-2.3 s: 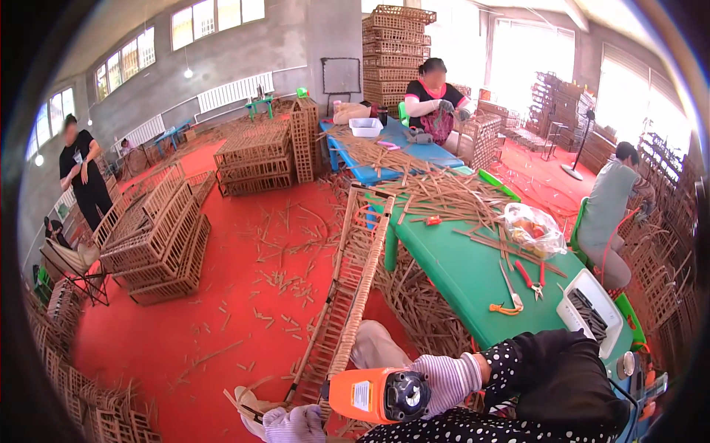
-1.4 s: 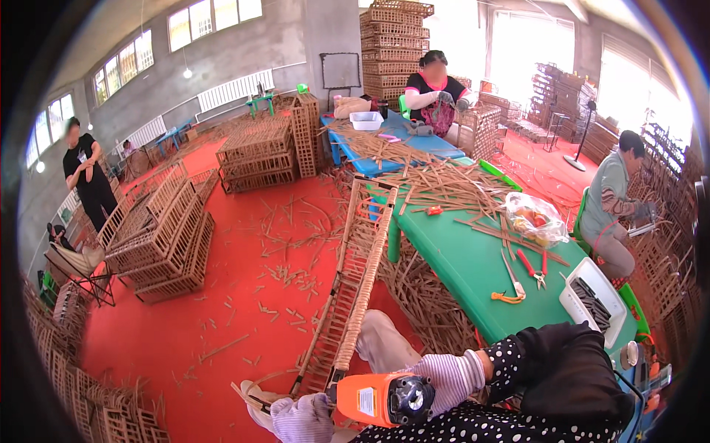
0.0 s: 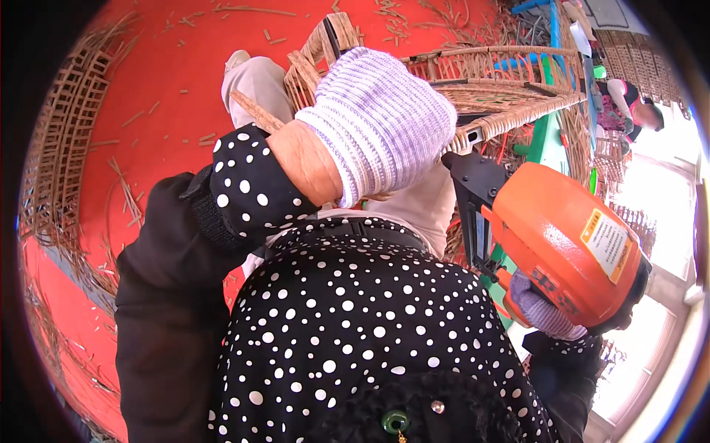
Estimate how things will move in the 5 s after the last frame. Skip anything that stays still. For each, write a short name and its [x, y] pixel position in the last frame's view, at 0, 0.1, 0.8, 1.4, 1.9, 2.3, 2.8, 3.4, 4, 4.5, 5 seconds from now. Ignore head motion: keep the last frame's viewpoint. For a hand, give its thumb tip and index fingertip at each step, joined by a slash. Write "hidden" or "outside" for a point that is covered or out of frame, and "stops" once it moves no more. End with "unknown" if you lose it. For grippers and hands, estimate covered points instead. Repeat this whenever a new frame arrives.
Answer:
orange pneumatic nail gun: [555, 241] [563, 245] [557, 212] [562, 199] [555, 193] stops
woven wicker frame panel: [477, 89] [488, 91] [490, 96] [521, 97] [508, 87] [492, 82] [482, 92] [486, 93] [436, 62] [400, 47] [428, 65]
red-handled snips: [545, 260] [545, 260] [545, 260] [545, 260] [545, 260] [545, 260] [544, 261] [538, 268] [516, 41] [432, 5] [555, 71]
thin wicker wrapping strip: [257, 113] [262, 106] [242, 108] hidden hidden hidden hidden hidden outside [207, 3] [226, 10]
left hand: [429, 135]/[404, 130] [439, 135]/[415, 129] [420, 148]/[423, 134] [383, 117]/[410, 75] [365, 70]/[372, 31] [345, 48]/[338, 16] [307, 23]/outside [325, 26]/outside outside outside [231, 59]/[241, 50]
right hand: [535, 287]/[534, 237] [548, 289]/[547, 239] [560, 260]/[558, 222] [540, 206]/[546, 207] [547, 248]/[553, 262] [531, 260]/[541, 267] [537, 275]/[539, 268] [519, 278]/[527, 274] [512, 63]/[514, 15] [458, 46]/outside [529, 99]/[552, 54]

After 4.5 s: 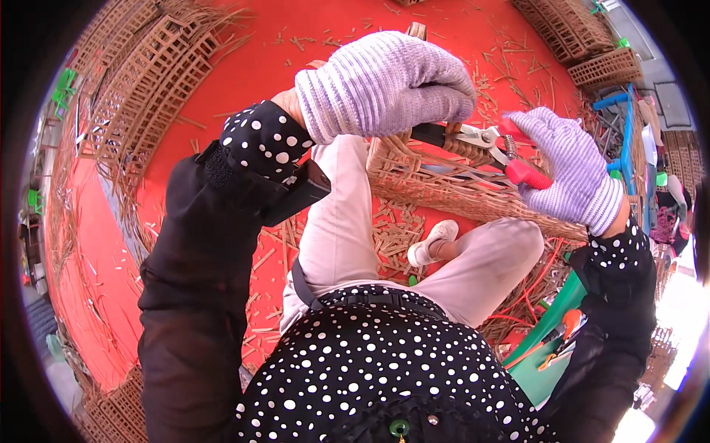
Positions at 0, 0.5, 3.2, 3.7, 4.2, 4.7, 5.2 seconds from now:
woven wicker frame panel: [472, 181] [489, 204] [543, 213] [539, 226] [515, 225] [480, 230] [481, 217]
red-handled snips: [507, 152] [595, 213] [532, 397] stops
thin wicker wrapping strip: [319, 81] [335, 97] [365, 88] [365, 88] [495, 55] [579, 124] [516, 167]
left hand: [453, 111]/[455, 103] [330, 151]/[341, 143] unknown
right hand: [526, 175]/[514, 120] [577, 230]/[609, 187] [542, 270]/[567, 258] [549, 216]/[579, 196] [439, 134]/[445, 97] [584, 119]/[555, 117] [588, 109]/[588, 152]

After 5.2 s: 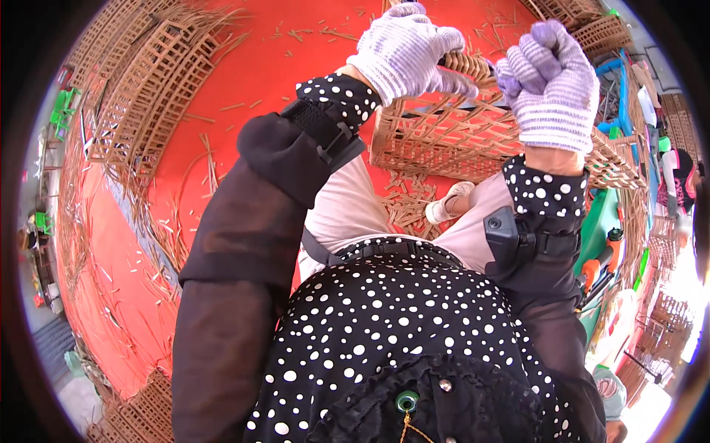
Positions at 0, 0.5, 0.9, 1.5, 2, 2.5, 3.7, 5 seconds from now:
woven wicker frame panel: [483, 138] [541, 120] [563, 145] [562, 151] [553, 128] [487, 124] [499, 136] [577, 172]
thin wicker wrapping strip: [497, 73] outside outside outside [511, 9] outside [429, 10] hidden
left hand: [465, 87]/[453, 46] [445, 42]/[448, 21] [424, 59]/[431, 37] [385, 68]/[377, 48] [383, 70]/[408, 37] [456, 121]/[444, 73] [458, 135]/[455, 101] [418, 120]/[421, 98]
right hand: [543, 22]/[552, 52] [520, 31]/[509, 37] [494, 48]/[474, 43] [494, 42]/[469, 53] [532, 76]/[514, 84] [555, 43]/[547, 82] [430, 30]/[434, 42] [432, 123]/[428, 113]

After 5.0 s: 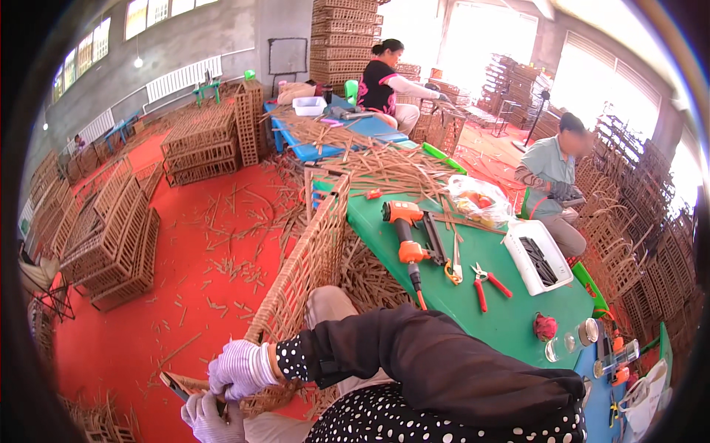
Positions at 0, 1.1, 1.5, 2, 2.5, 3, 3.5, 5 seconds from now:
woven wicker frame panel: [300, 282] [243, 369] [240, 377] [241, 383] [247, 375] [261, 356] [255, 354] [267, 361]
thin wicker wrapping strip: hidden [208, 389] [208, 402] [239, 425] outside [239, 438] [207, 362] hidden
left hand: [228, 403]/[215, 394] [214, 379]/[177, 386] [216, 391]/[187, 394] [244, 433]/[242, 436] [237, 393]/[224, 396] [162, 383]/[179, 406] [146, 337]/[154, 328] [255, 407]/[244, 410]
right hand: [232, 397]/[227, 393] [215, 378]/[206, 372] [215, 379]/[204, 376] [225, 384]/[210, 383] [230, 388]/[208, 385] [234, 383]/[213, 370] [231, 398]/[210, 378] [240, 396]/[233, 393]

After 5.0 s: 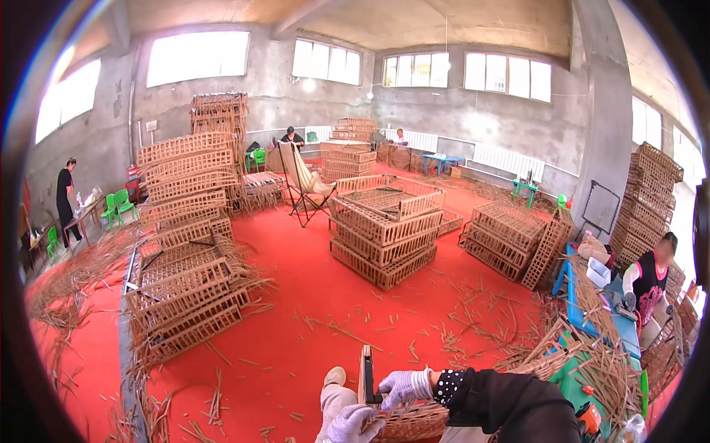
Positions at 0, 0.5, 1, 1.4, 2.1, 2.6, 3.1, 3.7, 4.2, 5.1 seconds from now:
woven wicker frame panel: [427, 418] [430, 419] [430, 419] [428, 405] [444, 406] [414, 413] [406, 413] [423, 419] [440, 406] [444, 403]
thin wicker wrapping strip: hidden hidden hidden [362, 409] [373, 379] [371, 411] [371, 417] outside [365, 427] [379, 376]
left hand: [378, 424]/[373, 417] [380, 413]/[371, 413] [381, 417]/[372, 417] [386, 417]/[380, 428] [382, 334]/[386, 346] [379, 422]/[368, 416] [379, 431]/[365, 415] [376, 421]/[374, 435] [378, 377]/[374, 398] [381, 378]/[383, 375]
right hand: [382, 411]/[375, 403] [379, 408]/[381, 404] [385, 414]/[379, 412] [386, 398]/[384, 385] [382, 402]/[381, 386] [386, 399]/[386, 388] [395, 407]/[378, 392] [390, 405]/[389, 394] [375, 410]/[384, 400] [373, 409]/[396, 398]

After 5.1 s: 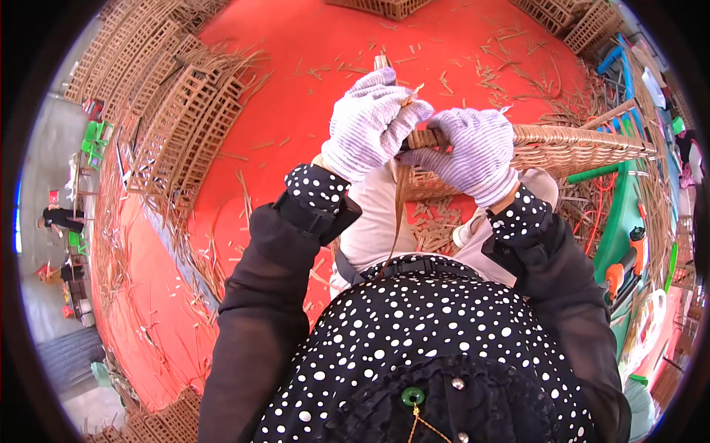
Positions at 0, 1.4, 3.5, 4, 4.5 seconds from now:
orange pneumatic nail gun: [627, 264] [627, 264] [505, 202] [499, 197] [489, 196]
woven wicker frame panel: [516, 153] [580, 142] [526, 103] [523, 103] [517, 102]
thin wicker wrapping strip: [408, 102] hidden [420, 47] [432, 39] [427, 37]
left hand: [412, 106]/[415, 99] [451, 75]/[444, 88] [441, 64]/[443, 71] [452, 57]/[442, 82] [446, 54]/[443, 78]
right hand: [407, 159]/[440, 138] [573, 344]/[578, 344] [489, 209]/[490, 186] [469, 173]/[467, 150] [460, 166]/[457, 147]

